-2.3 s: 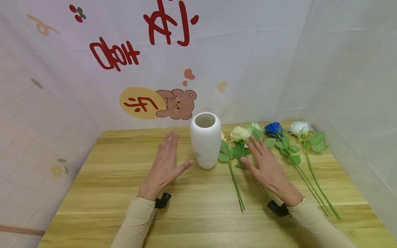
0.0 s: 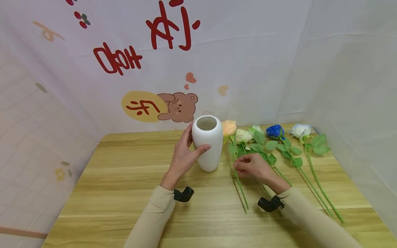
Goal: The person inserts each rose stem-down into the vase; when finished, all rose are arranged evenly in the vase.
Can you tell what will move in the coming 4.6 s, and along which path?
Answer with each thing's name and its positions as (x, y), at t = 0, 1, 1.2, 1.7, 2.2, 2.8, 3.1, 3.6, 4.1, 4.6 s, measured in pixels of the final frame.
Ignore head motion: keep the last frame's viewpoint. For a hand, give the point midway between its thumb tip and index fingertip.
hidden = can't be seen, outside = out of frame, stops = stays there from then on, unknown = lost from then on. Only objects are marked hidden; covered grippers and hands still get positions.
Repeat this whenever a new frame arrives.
peach rose: (230, 128) (243, 58) (246, 29) outside (214, 24) (211, 65) (207, 70) (231, 96) stops
right hand: (235, 166) (237, 116) (234, 98) (218, 67) (206, 89) (205, 115) (204, 118) (221, 122) (249, 138) (255, 161)

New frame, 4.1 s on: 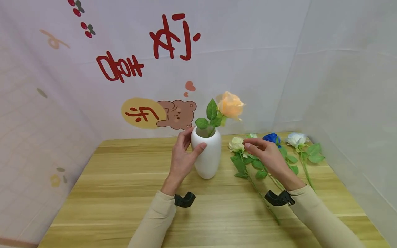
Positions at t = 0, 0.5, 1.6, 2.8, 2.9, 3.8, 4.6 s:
cream rose: (236, 144) (236, 144) (239, 144) (249, 105) (252, 98) (293, 39) outside
right hand: (246, 144) (252, 167) (253, 186) (258, 155) (260, 152) (269, 126) (248, 99)

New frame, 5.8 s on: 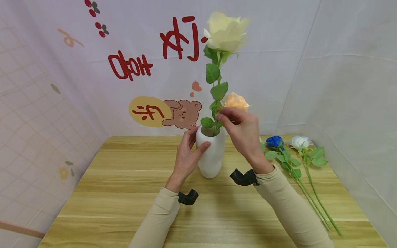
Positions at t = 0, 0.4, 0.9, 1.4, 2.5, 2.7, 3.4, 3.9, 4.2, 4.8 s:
cream rose: (226, 33) (208, 54) (203, 95) (195, 108) stops
light green rose: (256, 140) (256, 140) (256, 140) (256, 140) (256, 140) (256, 140) (256, 140) (257, 138) (255, 128) (271, 90)
right hand: (217, 115) (213, 122) (213, 125) (231, 136) (278, 158) (280, 161) (280, 179) (279, 180) (278, 173) (279, 152)

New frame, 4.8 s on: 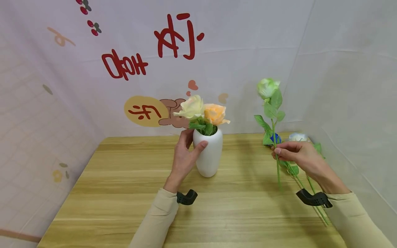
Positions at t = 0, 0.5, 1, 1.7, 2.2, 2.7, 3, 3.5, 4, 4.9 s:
light green rose: (268, 88) (278, 68) (293, 41) (317, 15) (327, 9) (307, 16) (297, 28) (281, 42) (272, 57) (282, 87)
right hand: (277, 151) (273, 142) (267, 128) (261, 102) (254, 91) (241, 100) (234, 107) (225, 117) (220, 124) (234, 122)

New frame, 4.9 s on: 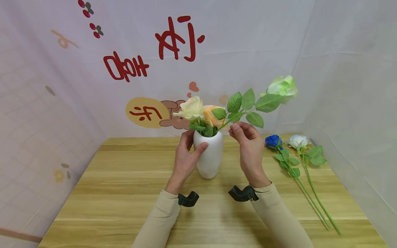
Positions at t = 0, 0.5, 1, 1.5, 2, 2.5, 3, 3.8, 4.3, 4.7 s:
light green rose: (282, 89) (273, 82) (252, 90) (254, 93) stops
blue rose: (273, 141) (273, 141) (273, 141) (273, 141) (273, 141) (273, 141) (273, 141) (282, 124) (300, 102) (308, 85)
right hand: (234, 124) (232, 115) (223, 125) (231, 137) (275, 148) (302, 163) (298, 173) (300, 161) (304, 149) (304, 142)

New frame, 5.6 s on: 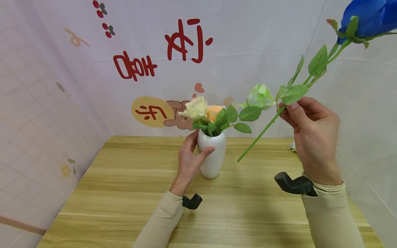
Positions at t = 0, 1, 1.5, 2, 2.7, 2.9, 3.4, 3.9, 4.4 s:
blue rose: (371, 17) (322, 4) (281, 12) (253, 39) (242, 74) (238, 71) (237, 87) (248, 99) (248, 99)
right hand: (290, 101) (253, 77) (238, 89) (228, 107) (220, 126) (221, 125) (220, 131) (223, 136) (251, 144)

